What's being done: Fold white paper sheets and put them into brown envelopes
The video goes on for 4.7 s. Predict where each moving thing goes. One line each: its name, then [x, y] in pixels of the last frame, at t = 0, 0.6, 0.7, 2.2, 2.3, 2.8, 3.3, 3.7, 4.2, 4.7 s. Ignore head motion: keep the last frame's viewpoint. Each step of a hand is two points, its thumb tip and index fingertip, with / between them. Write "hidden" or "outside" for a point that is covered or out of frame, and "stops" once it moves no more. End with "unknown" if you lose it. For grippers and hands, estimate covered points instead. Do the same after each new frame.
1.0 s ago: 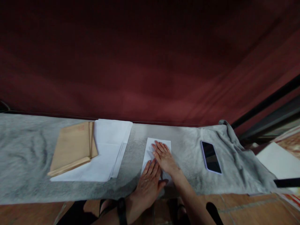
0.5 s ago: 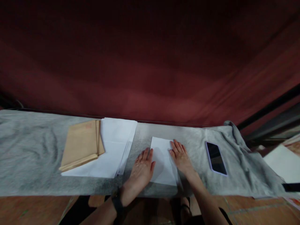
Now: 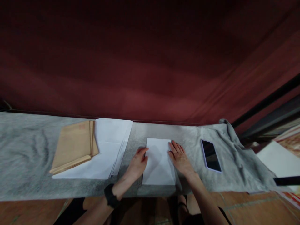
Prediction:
folded white paper sheet: [159, 161] [160, 160] [161, 159] [157, 149] stops
left hand: [145, 158]/[150, 150] [147, 161]/[156, 155] [145, 164]/[155, 156] [146, 154]/[148, 153] [145, 154]/[147, 152] [144, 155]/[143, 144] [144, 155]/[142, 141] [144, 156]/[145, 145] [143, 155]/[145, 149] [154, 164]/[157, 151]
right hand: [169, 153]/[169, 144] [173, 154]/[170, 146] [174, 154]/[170, 146] [169, 155]/[166, 154] [169, 154]/[166, 154] [168, 155]/[168, 155] [169, 155]/[168, 156] [169, 155]/[169, 152] [167, 156]/[164, 147] [154, 158]/[153, 148]

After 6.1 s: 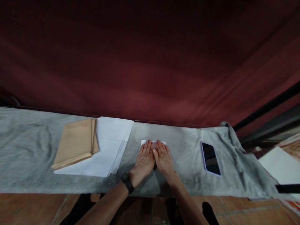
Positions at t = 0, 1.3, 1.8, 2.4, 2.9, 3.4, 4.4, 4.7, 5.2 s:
left hand: [151, 155]/[153, 145] [153, 153]/[155, 143] [150, 155]/[146, 144] [146, 161]/[151, 154] [146, 149]/[148, 149] unknown
right hand: [155, 152]/[154, 144] [155, 153]/[155, 144] [158, 153]/[161, 144] [165, 152]/[166, 144] [163, 155]/[160, 149] [164, 150]/[162, 149] [150, 157]/[151, 147] [154, 157]/[156, 147] [159, 156]/[163, 146]

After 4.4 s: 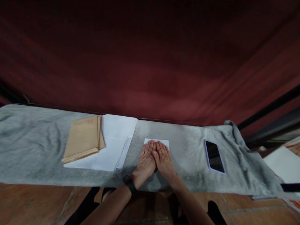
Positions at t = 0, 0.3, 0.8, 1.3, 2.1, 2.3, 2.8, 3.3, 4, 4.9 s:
left hand: [154, 156]/[157, 144] [153, 154]/[154, 143] [153, 152]/[148, 142] [153, 152]/[150, 142] [153, 158]/[154, 146] [154, 158]/[154, 146] [156, 158]/[154, 146] [155, 159]/[154, 147] [152, 157]/[151, 146] [174, 170]/[179, 160]
right hand: [155, 154]/[155, 144] [158, 154]/[160, 144] [163, 153]/[167, 144] [166, 152]/[169, 143] [158, 158]/[160, 147] [160, 158]/[162, 147] [164, 156]/[167, 146] [159, 156]/[159, 145] [161, 153]/[165, 143] [162, 153]/[164, 143]

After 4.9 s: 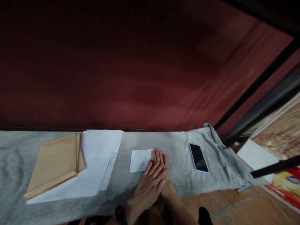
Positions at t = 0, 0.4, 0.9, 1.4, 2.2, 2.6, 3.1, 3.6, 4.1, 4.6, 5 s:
left hand: [163, 179]/[167, 167] [144, 164]/[144, 154] [144, 164]/[145, 153] [142, 166]/[145, 154] [143, 164]/[136, 152] [143, 174]/[147, 160] [145, 174]/[139, 159] [148, 176]/[144, 160] [145, 170]/[141, 157] [147, 167]/[146, 155] [147, 168]/[147, 155]
right hand: [151, 163]/[152, 153] [151, 162]/[155, 152] [150, 161]/[152, 152] [142, 165]/[142, 154] [153, 162]/[157, 152] [145, 170]/[147, 159] [151, 169]/[154, 157] [151, 169]/[154, 156] [152, 169]/[153, 157] [152, 164]/[151, 155] [150, 166]/[151, 156]

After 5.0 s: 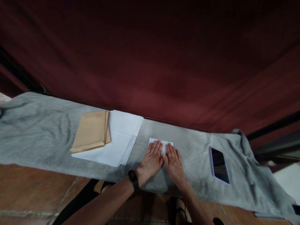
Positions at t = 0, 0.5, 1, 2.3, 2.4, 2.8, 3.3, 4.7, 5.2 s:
folded white paper sheet: [161, 149] [161, 149] [161, 149] [161, 150] [162, 149] [166, 141] [162, 154] stops
left hand: [161, 157]/[163, 145] [163, 158]/[163, 145] [161, 157]/[163, 145] [153, 146]/[154, 138] [153, 145]/[155, 137] [156, 140]/[158, 140] [151, 159]/[158, 161] [163, 165]/[160, 148] [159, 162]/[158, 148]
right hand: [165, 157]/[167, 147] [169, 157]/[173, 147] [165, 157]/[167, 146] [169, 158]/[173, 147] [169, 157]/[173, 147] [176, 152]/[178, 143] [177, 152]/[174, 146] [173, 156]/[172, 149] [162, 162]/[167, 150]

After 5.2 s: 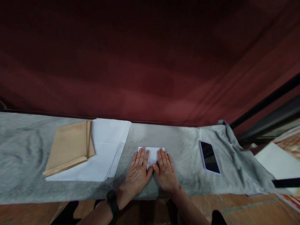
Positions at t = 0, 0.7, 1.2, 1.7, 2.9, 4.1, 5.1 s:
left hand: [150, 167]/[148, 152] [149, 165]/[144, 151] [149, 172]/[153, 159] [153, 169]/[152, 156] [155, 171]/[156, 158] [147, 169]/[146, 155] [141, 152]/[140, 147]
right hand: [154, 166]/[158, 152] [163, 163]/[164, 152] [151, 168]/[152, 156] [157, 165]/[160, 153] [155, 167]/[157, 153] [161, 165]/[163, 154] [164, 156]/[161, 159]

